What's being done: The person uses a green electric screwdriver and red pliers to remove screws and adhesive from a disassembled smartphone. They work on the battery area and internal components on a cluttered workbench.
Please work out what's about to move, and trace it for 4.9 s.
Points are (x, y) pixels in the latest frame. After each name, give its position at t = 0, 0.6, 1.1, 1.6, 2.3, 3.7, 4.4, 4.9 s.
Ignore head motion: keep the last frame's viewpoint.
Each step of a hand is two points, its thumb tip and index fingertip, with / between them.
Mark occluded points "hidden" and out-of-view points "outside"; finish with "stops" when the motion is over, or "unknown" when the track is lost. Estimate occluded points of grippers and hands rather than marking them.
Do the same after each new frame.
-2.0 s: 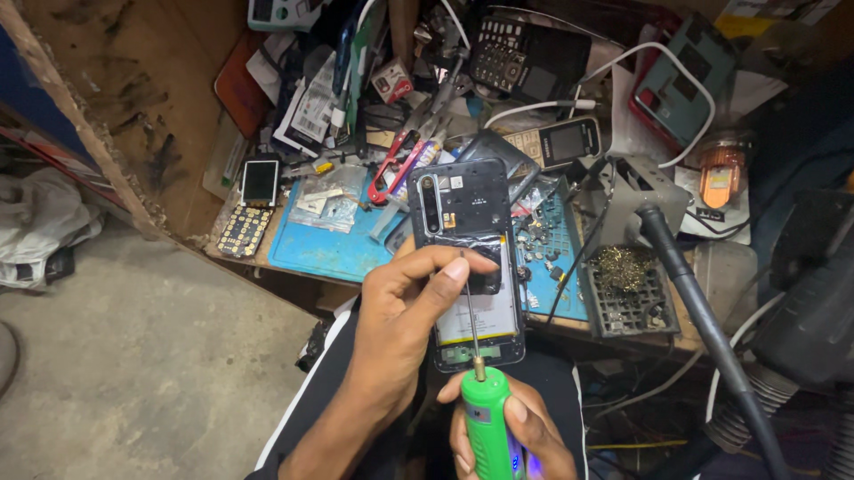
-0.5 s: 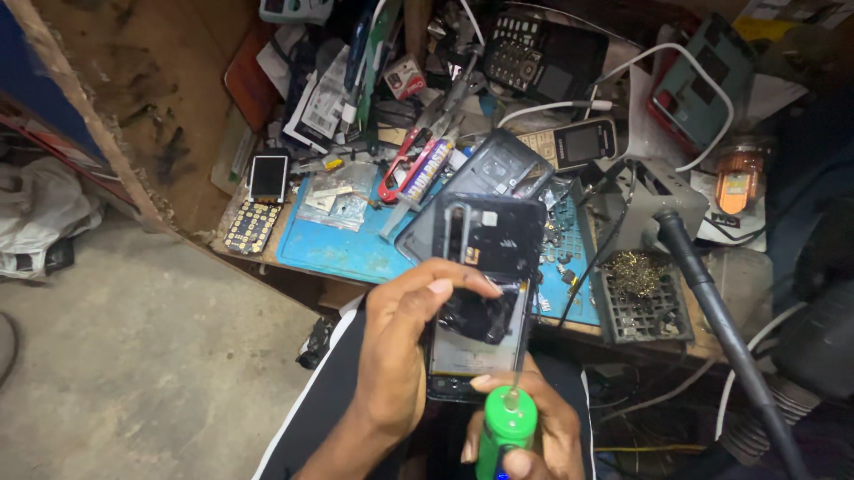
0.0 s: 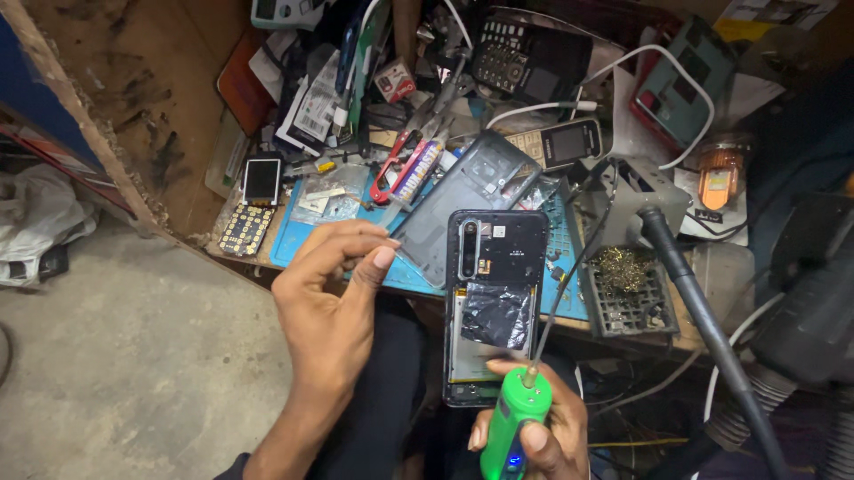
opened smartphone with exposed battery: (492, 307) (500, 307) (468, 313) (354, 233) (309, 214) stops
green electric screwdriver: (515, 423) (525, 422) (514, 420) (477, 419) (446, 425) (445, 425) (449, 424) (458, 418)
left hand: (390, 248)/(390, 246) (436, 287)/(430, 226) (465, 313)/(470, 244) (290, 219)/(368, 182) (216, 218)/(312, 154) (221, 215)/(317, 153) (220, 216)/(320, 155) (221, 216)/(326, 158)
right hand: (535, 430)/(497, 366) (553, 427)/(506, 364) (551, 415)/(485, 371) (491, 419)/(448, 370) (447, 431)/(420, 398) (443, 427)/(418, 396) (445, 429)/(423, 398) (453, 416)/(431, 385)

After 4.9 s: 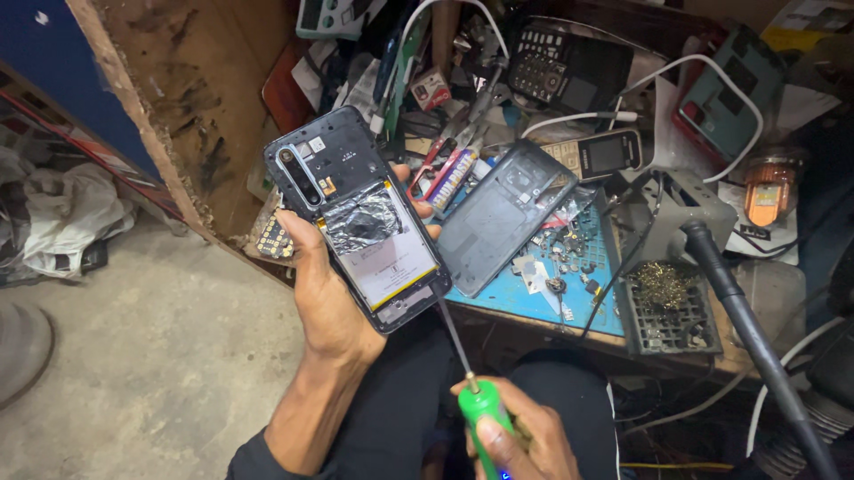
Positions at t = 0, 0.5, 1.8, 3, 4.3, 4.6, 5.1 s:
opened smartphone with exposed battery: (358, 220) (351, 220) (350, 220) (344, 221) (533, 318) (538, 315) (539, 308)
green electric screwdriver: (488, 427) (485, 429) (472, 444) (474, 447) (553, 441) (542, 447) (541, 449)
left hand: (274, 216)/(372, 163) (269, 214)/(359, 161) (267, 218)/(359, 159) (259, 220)/(352, 163) (473, 340)/(513, 289) (453, 300)/(507, 275) (458, 280)/(500, 261)
right hand: (484, 424)/(460, 391) (484, 427)/(459, 394) (465, 450)/(447, 410) (465, 453)/(449, 411) (594, 448)/(522, 373) (581, 450)/(511, 376) (585, 442)/(515, 372)

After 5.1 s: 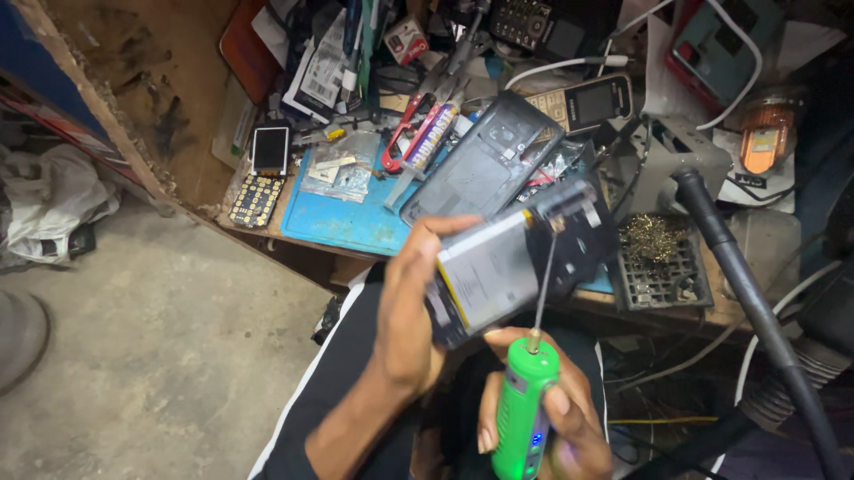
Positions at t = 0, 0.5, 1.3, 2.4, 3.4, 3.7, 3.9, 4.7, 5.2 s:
opened smartphone with exposed battery: (516, 264) (442, 155) (429, 171) (469, 188) (474, 201) (474, 201) (475, 202) (473, 209) (474, 211)
green electric screwdriver: (523, 407) (473, 397) (470, 392) (481, 391) (499, 385) (493, 389) (492, 390) (508, 386) (489, 392)
left hand: (429, 239)/(476, 218) (321, 142)/(400, 106) (296, 163)/(380, 129) (349, 194)/(421, 162) (353, 198)/(424, 172) (354, 196)/(424, 171) (355, 200)/(422, 175) (352, 202)/(422, 182) (353, 204)/(423, 185)
right hand: (565, 397)/(497, 332) (465, 386)/(445, 340) (457, 382)/(443, 343) (461, 390)/(463, 339) (476, 379)/(482, 330) (474, 382)/(480, 333) (475, 382)/(481, 333) (490, 376)/(495, 328) (474, 382)/(483, 333)

